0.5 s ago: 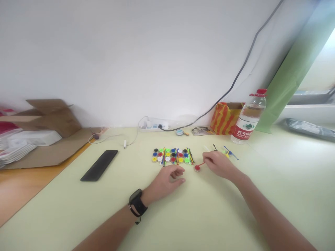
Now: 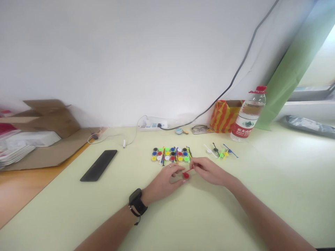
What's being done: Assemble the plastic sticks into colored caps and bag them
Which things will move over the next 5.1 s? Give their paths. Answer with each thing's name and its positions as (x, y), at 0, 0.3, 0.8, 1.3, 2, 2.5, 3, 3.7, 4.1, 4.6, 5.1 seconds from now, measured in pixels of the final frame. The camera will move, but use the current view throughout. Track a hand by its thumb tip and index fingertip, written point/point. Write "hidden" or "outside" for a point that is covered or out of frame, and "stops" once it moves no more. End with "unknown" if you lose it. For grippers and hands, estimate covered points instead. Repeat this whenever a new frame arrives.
red plastic stick with cap: (186, 174) (186, 177) (180, 170) (180, 171) (178, 169) (178, 168) (183, 174) (180, 165) (180, 166) (181, 166) (179, 164)
left hand: (187, 181)/(189, 173) (188, 182)/(189, 179) (185, 174)/(185, 169) (186, 175)/(187, 171) (184, 174)/(181, 171) (183, 173)/(180, 170) (183, 173)/(182, 173) (179, 167)/(179, 162) (180, 168)/(180, 163) (181, 167)/(181, 162) (179, 165)/(178, 161)
right hand: (197, 169)/(194, 173) (190, 166)/(189, 172) (186, 172)/(183, 168) (186, 172)/(183, 169) (187, 166)/(184, 158) (185, 164)/(185, 163) (187, 162)/(186, 159) (186, 168)/(186, 168) (184, 167)/(187, 169) (185, 166)/(183, 161) (190, 159)/(198, 180)

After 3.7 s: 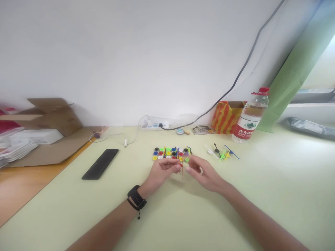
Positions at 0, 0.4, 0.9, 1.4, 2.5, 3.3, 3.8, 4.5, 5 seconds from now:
red plastic stick with cap: (182, 165) (182, 166) (183, 166) (181, 164) (182, 166) (181, 165) (172, 156) (167, 154) (168, 154)
blue plastic stick with cap: (231, 152) (231, 152) (231, 152) (231, 152) (231, 152) (231, 152) hidden hidden (201, 174)
white plastic stick with cap: (210, 151) (210, 151) (210, 151) (210, 151) (210, 151) (210, 151) (210, 151) (206, 172) (203, 188)
left hand: (181, 167)/(180, 162) (182, 168)/(181, 163) (182, 168)/(182, 162) (181, 165)/(180, 161) (182, 168)/(181, 164) (180, 165)/(181, 164) (170, 154)/(172, 156) (164, 151)/(167, 159) (166, 153)/(166, 161)
right hand: (187, 169)/(188, 168) (186, 167)/(189, 169) (187, 166)/(185, 161) (192, 160)/(199, 181) (186, 169)/(187, 168) (189, 165)/(200, 180) (218, 146)/(224, 143) (208, 155)/(203, 152) (203, 197)/(197, 179)

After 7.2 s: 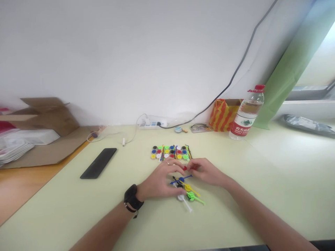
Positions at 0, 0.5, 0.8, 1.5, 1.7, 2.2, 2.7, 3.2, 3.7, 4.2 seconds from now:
black plastic stick with cap: (180, 186) (178, 178) (176, 176) (176, 174) (174, 175) stops
blue plastic stick with cap: (182, 179) (180, 175) (181, 172) (181, 172) stops
white plastic stick with cap: (181, 197) (180, 184) (179, 181) (178, 177) (176, 179) stops
green plastic stick with cap: (191, 197) (192, 184) (192, 186) (191, 177) stops
yellow plastic stick with cap: (188, 188) (189, 177) (186, 177) stops
clear plastic bag: hidden hidden hidden hidden hidden hidden hidden (189, 115) (182, 143) (181, 145)
left hand: (187, 193)/(186, 176) (190, 192)/(191, 176) (190, 191)/(188, 172) (187, 181)/(189, 173) (188, 184)/(189, 169) (175, 148)/(176, 146) (158, 142)/(159, 136) (158, 131)/(160, 122) (171, 122)/(172, 120) (169, 131)/(171, 126)
right hand: (192, 172)/(188, 174) (191, 170)/(188, 168) (190, 170)/(187, 171) (193, 183)/(186, 172) (191, 180)/(187, 168) (194, 134)/(193, 128) (193, 129)/(192, 122) (195, 108)/(193, 105) (179, 124)/(178, 121) (184, 123)/(182, 121)

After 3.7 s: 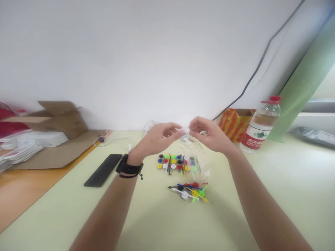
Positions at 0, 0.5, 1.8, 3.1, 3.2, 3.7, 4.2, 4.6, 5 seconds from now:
clear plastic bag: (195, 155) (193, 157) (187, 152) (185, 150) (185, 150) (186, 146) (191, 146) (189, 147) (182, 144)
left hand: (184, 132)/(184, 129) (180, 140)/(182, 135) (175, 149)/(175, 147) (185, 143)/(184, 149) (186, 144)/(184, 150) unknown
right hand: (192, 134)/(191, 131) (197, 133)/(194, 130) (199, 145)/(194, 138) (189, 149)/(178, 149) (188, 154)/(177, 151) (194, 146)/(177, 143) (200, 126)/(188, 141) (194, 129)/(183, 141) (198, 136)/(191, 139)

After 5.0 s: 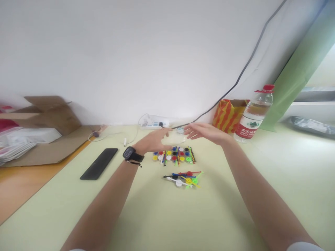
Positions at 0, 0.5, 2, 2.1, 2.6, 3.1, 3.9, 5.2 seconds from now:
red plastic stick with cap: (189, 174) (189, 174) (184, 130) (183, 134) (182, 138) (182, 140) (172, 145) (160, 143)
clear plastic bag: (176, 136) (170, 137) (174, 138) (175, 139) (175, 142) (176, 142) (174, 144) (164, 141)
left hand: (173, 147)/(174, 131) (167, 141)/(169, 133) (167, 137)/(178, 142) (167, 137)/(180, 144) (168, 136)/(181, 140) (170, 138)/(184, 138) (168, 133)/(183, 139) (160, 128)/(173, 134)
right hand: (190, 127)/(185, 131) (193, 156)/(195, 157) (192, 131)/(188, 130) (191, 132)/(187, 133) (191, 133)/(186, 132) (190, 132)/(186, 131) (189, 140)/(187, 139) (181, 167)/(178, 170)

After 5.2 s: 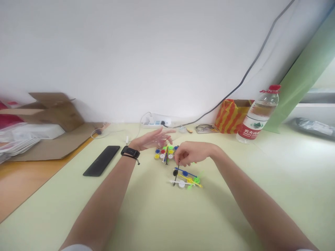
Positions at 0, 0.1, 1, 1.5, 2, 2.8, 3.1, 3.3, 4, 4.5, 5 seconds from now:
black plastic stick with cap: (176, 172) (177, 164) (184, 133) (179, 141) (176, 139) (175, 140) (171, 137) (163, 127) (163, 131) (170, 138) (172, 136)
blue plastic stick with cap: (185, 173) (185, 173) (185, 173) (185, 173) (185, 173) (185, 173) (185, 173) (185, 173) (184, 160) (196, 123) (185, 144)
clear plastic bag: (166, 139) (166, 139) (176, 137) (176, 140) (175, 140) (178, 135) (176, 132) (167, 120) (171, 125) (182, 139) (183, 139)
left hand: (163, 127)/(176, 133) (162, 127)/(176, 132) (169, 128)/(184, 134) (177, 138)/(190, 136) (179, 145)/(189, 141) (176, 131)/(181, 146) (172, 130)/(176, 141) (164, 123)/(168, 128) (169, 132)/(170, 131) (174, 146)/(177, 142) (177, 145)/(178, 141)
right hand: (183, 166)/(180, 168) (181, 160)/(177, 161) (193, 129)/(193, 128) (190, 133)/(190, 133) (183, 135)/(184, 136) (190, 120)/(189, 126) (198, 113)/(199, 123) (192, 139)/(195, 142) (190, 155)/(190, 156) (205, 119)/(204, 117) (199, 124)/(199, 124)

